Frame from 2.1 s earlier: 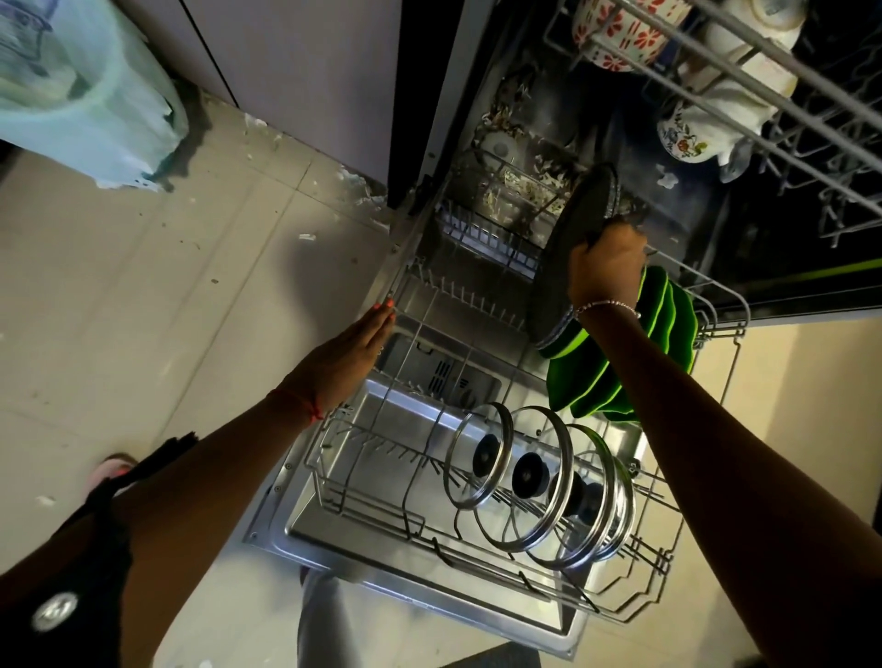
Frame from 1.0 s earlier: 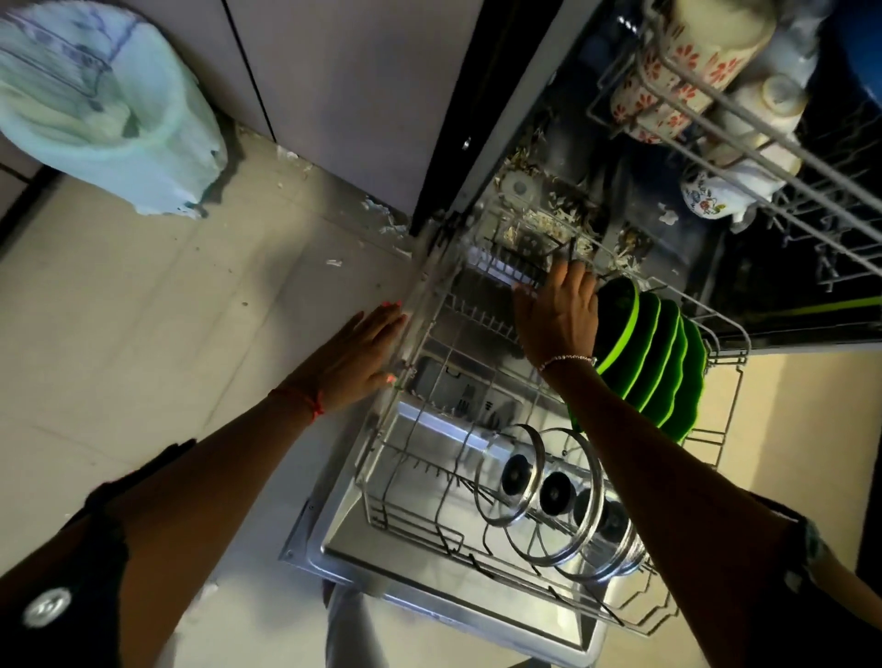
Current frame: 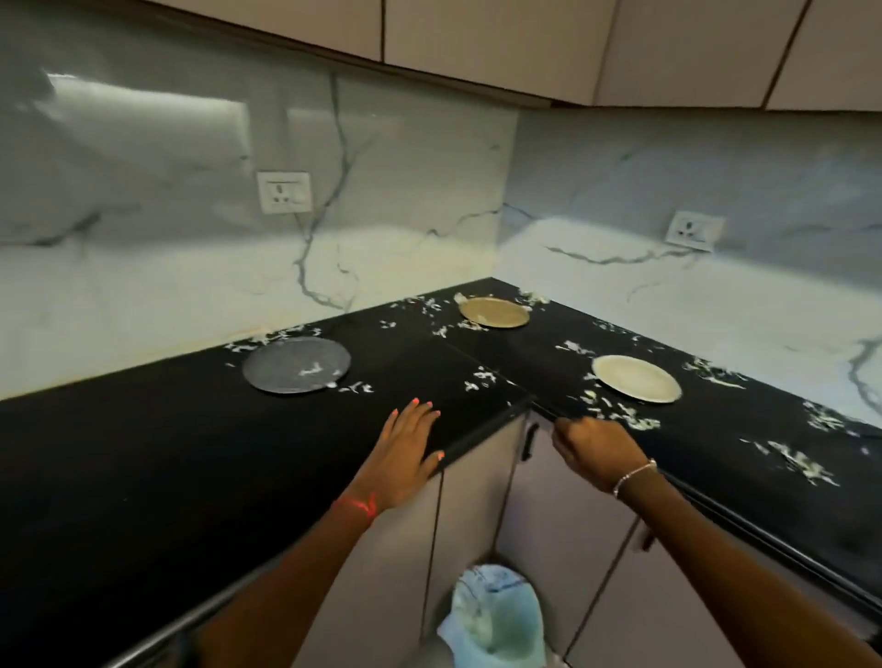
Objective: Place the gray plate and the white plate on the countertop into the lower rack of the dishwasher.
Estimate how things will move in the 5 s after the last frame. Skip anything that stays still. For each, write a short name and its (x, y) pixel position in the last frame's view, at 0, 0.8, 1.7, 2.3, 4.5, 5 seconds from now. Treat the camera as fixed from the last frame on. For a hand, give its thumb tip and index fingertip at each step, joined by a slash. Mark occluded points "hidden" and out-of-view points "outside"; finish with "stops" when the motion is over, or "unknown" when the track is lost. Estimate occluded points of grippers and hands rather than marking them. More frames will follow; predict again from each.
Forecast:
blue-gray speckled plate: (296, 365) (296, 365) (354, 331) (488, 308) hidden outside
left hand: (440, 444)/(438, 399) (366, 394)/(349, 381) (363, 395)/(349, 381) (360, 406)/(347, 391) unknown
right hand: (548, 426)/(557, 428) (412, 346)/(420, 354) (372, 312)/(382, 318) (501, 308)/(508, 308) unknown

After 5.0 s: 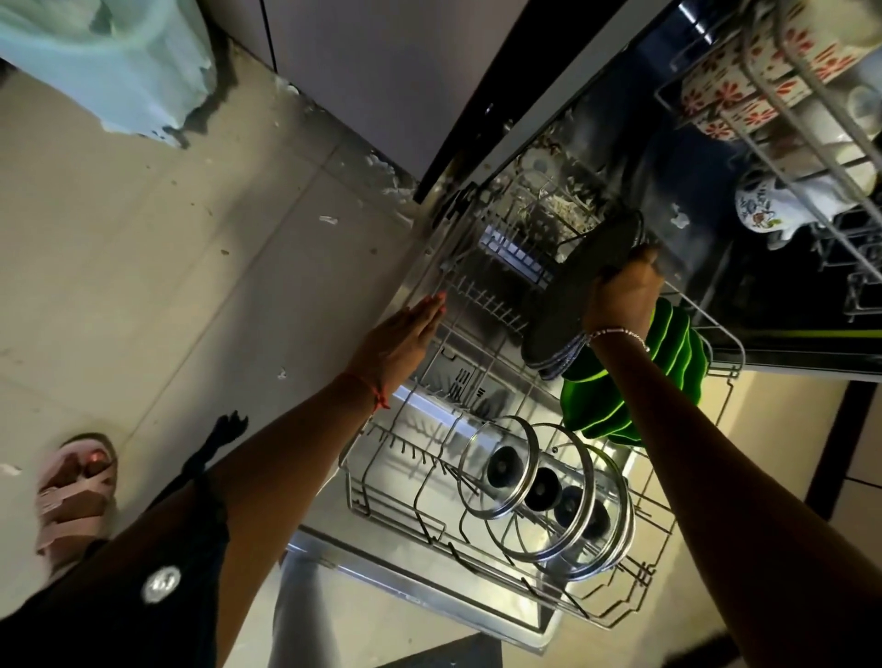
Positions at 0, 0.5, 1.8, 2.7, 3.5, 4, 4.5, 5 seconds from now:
blue-gray speckled plate: (576, 289) (552, 296) hidden hidden hidden hidden hidden (563, 267)
right hand: (620, 273)/(635, 255) (556, 266)/(602, 256) unknown

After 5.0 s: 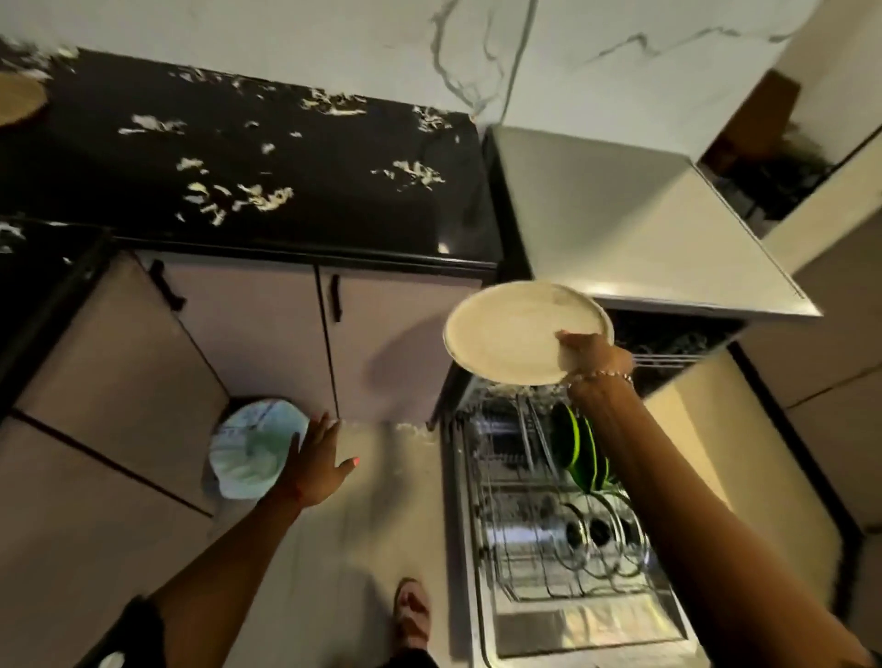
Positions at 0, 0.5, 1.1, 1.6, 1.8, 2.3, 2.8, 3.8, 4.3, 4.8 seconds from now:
white plate: (526, 332) (552, 432) (513, 422) (519, 426) (518, 430) (512, 435) (496, 422) hidden hidden hidden
tan speckled plate: (16, 98) (16, 98) (16, 98) (16, 98) (16, 98) (16, 98) (16, 98) (16, 98) (16, 98) outside
left hand: (356, 452)/(336, 413) (458, 515)/(441, 468) (506, 485)/(511, 473) (491, 495)/(486, 463) (492, 502)/(487, 465) (491, 503)/(488, 464) (405, 486)/(396, 459) outside outside outside
right hand: (556, 333)/(573, 338) (568, 429)/(570, 420) (525, 423)/(528, 407) (531, 429)/(532, 410) (524, 432)/(528, 413) (510, 432)/(517, 417) (481, 437)/(485, 423) (14, 150)/(29, 152) (22, 113)/(57, 128) (15, 106)/(29, 112)

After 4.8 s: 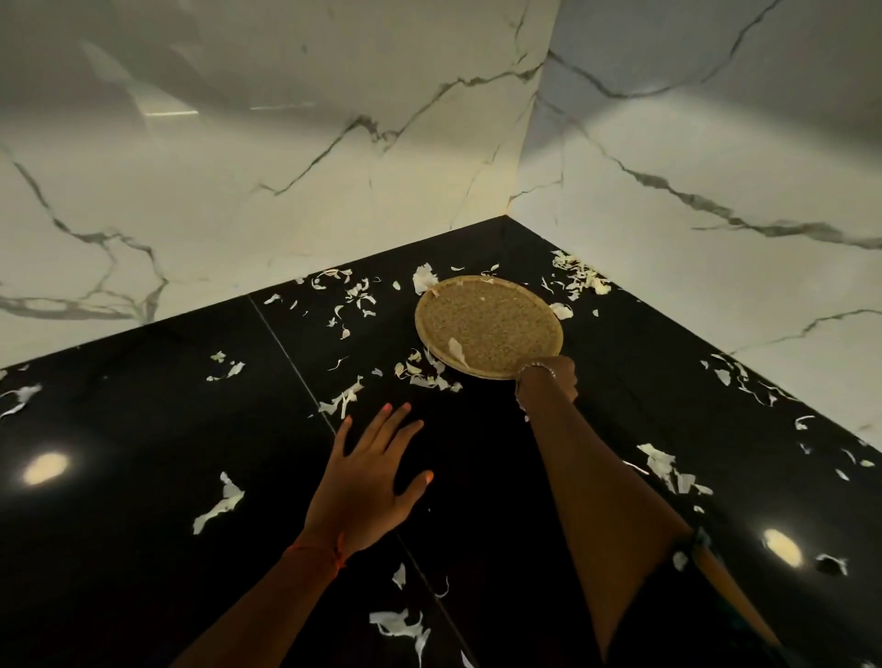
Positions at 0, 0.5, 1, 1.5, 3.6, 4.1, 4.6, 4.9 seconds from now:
tan speckled plate: (489, 326) (536, 306) (753, 543) hidden hidden outside outside outside
left hand: (429, 470)/(422, 408) (434, 473)/(424, 413) (377, 602)/(380, 543) unknown
right hand: (530, 370)/(535, 371) (571, 367)/(579, 347) (863, 638)/outside unknown

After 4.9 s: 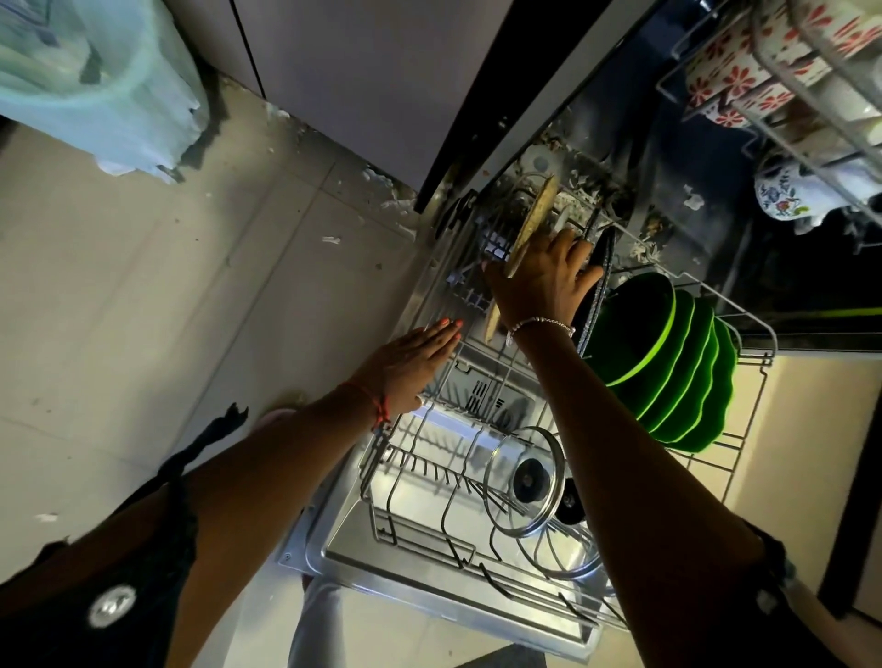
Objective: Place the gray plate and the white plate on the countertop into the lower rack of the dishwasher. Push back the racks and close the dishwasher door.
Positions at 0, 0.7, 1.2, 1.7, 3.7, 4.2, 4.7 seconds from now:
lower wire dishwasher rack: (555, 406) (555, 406) (555, 406) (557, 406) (640, 211) (653, 196) (652, 207)
left hand: (421, 378)/(459, 321) (374, 458)/(346, 418) (481, 568)/(461, 543) (507, 572)/(489, 550) unknown
right hand: (490, 256)/(542, 237) (589, 453)/(598, 437) (647, 624)/(624, 625) (599, 615)/(573, 598) (671, 283)/(653, 300) unknown

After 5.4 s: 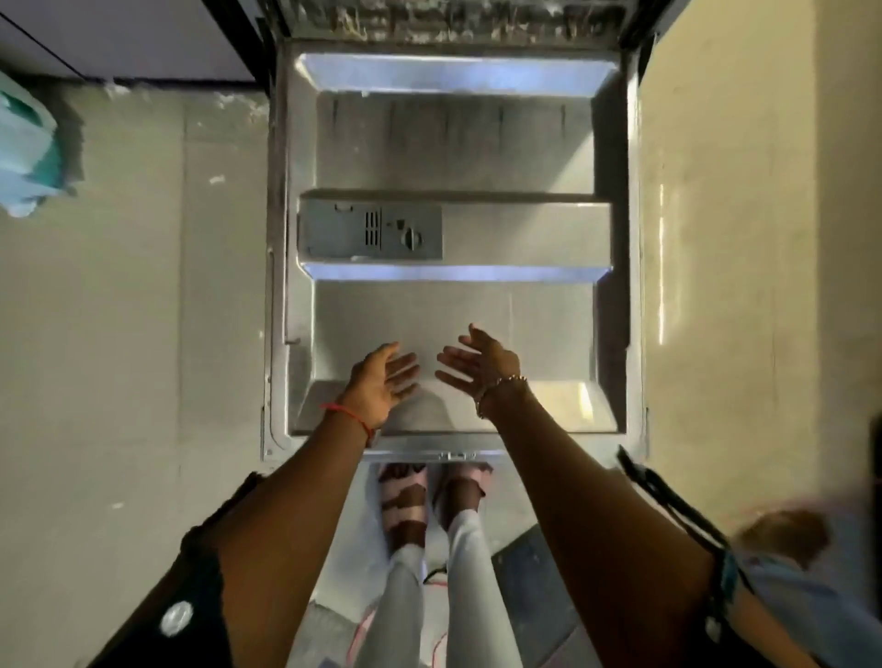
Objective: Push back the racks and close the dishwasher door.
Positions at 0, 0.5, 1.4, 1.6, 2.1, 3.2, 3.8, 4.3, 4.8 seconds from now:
steel dishwasher door: (455, 262) (455, 262) (458, 268) (460, 246) outside hidden hidden hidden hidden
left hand: (401, 346)/(407, 351) (400, 487)/(416, 488) (401, 473)/(415, 464) (383, 477)/(405, 473) (211, 95)/(224, 210) unknown
right hand: (466, 330)/(452, 345) (474, 467)/(460, 489) (510, 439)/(491, 444) (544, 437)/(511, 445) (794, 164)/(782, 192) unknown

